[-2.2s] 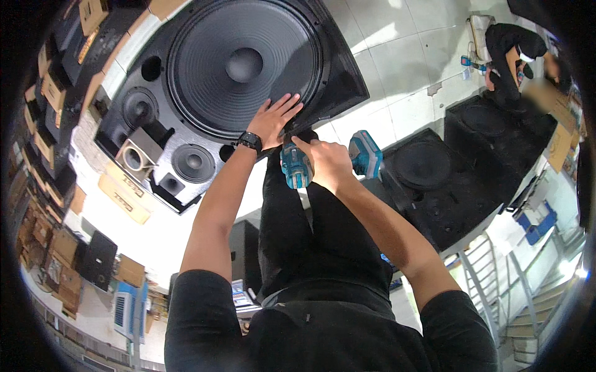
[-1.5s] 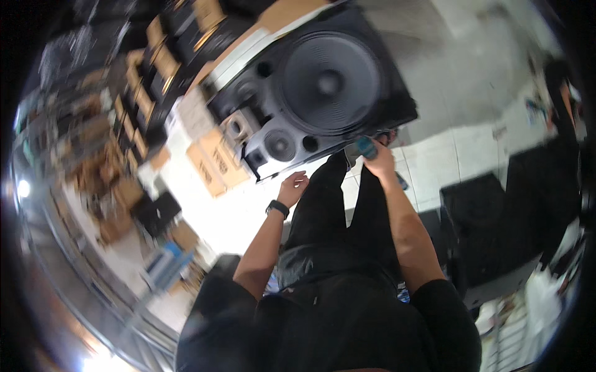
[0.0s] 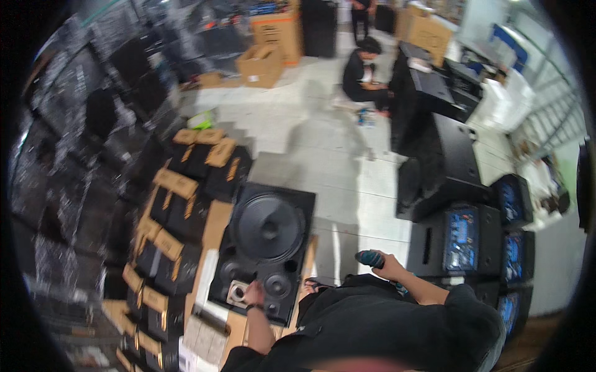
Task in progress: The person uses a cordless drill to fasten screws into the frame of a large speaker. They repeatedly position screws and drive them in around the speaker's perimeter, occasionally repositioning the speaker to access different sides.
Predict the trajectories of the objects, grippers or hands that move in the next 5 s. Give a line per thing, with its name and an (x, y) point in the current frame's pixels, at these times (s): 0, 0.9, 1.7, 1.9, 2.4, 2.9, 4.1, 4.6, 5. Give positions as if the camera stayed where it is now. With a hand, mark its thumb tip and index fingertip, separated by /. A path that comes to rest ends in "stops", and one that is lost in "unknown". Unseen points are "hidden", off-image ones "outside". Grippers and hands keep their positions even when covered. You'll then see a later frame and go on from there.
teal cordless drill: (372, 259) (289, 229) (288, 200) (289, 202) (286, 215) (281, 241) (287, 248) (280, 250) (279, 247)
small black screw: hidden (245, 251) (282, 244) (285, 241) (290, 242) hidden hidden hidden (288, 262)
left hand: (259, 286)/(257, 284) (235, 258)/(236, 250) (279, 251)/(279, 246) (283, 247)/(283, 242) (291, 247)/(290, 243) (291, 258)/(289, 255) (295, 262)/(295, 262) (289, 258)/(286, 272) (290, 259)/(289, 267)
right hand: (374, 271)/(371, 254) (294, 243)/(271, 225) (294, 198)/(272, 209) (295, 199)/(274, 212) (289, 209)/(275, 226) (284, 236)/(275, 251) (289, 241)/(278, 256) stops

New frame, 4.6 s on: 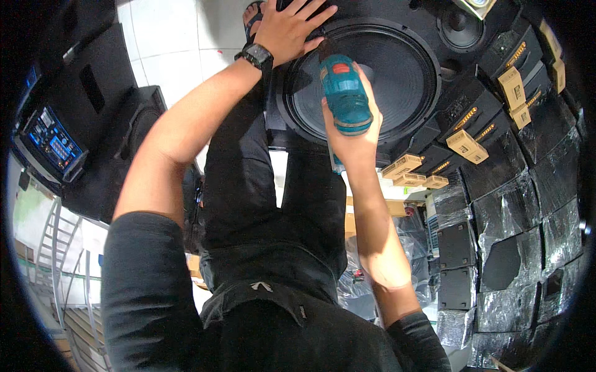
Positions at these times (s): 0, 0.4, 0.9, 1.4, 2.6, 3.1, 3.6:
teal cordless drill: (344, 91) (344, 93) (336, 89) (325, 91) (350, 119) (344, 107) (344, 99)
left hand: (320, 39)/(332, 7) (320, 37)/(322, 17) (321, 37)/(319, 30) stops
right hand: (324, 106)/(357, 60) (327, 105)/(357, 61) (322, 105)/(349, 62) (323, 107)/(358, 57) (347, 115)/(361, 80) (332, 114)/(357, 68) (327, 116)/(357, 65)

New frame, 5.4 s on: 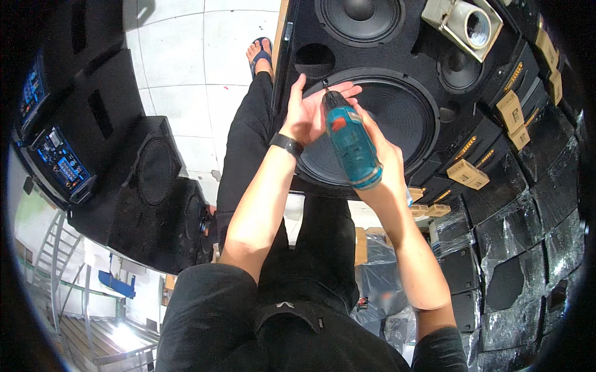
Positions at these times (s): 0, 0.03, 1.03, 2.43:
left hand: (303, 77)/(350, 89) (304, 71)/(354, 82) (324, 68)/(370, 76) (329, 71)/(370, 79)
right hand: (349, 152)/(359, 104) (350, 152)/(359, 105) (352, 153)/(356, 103) (341, 144)/(345, 98)

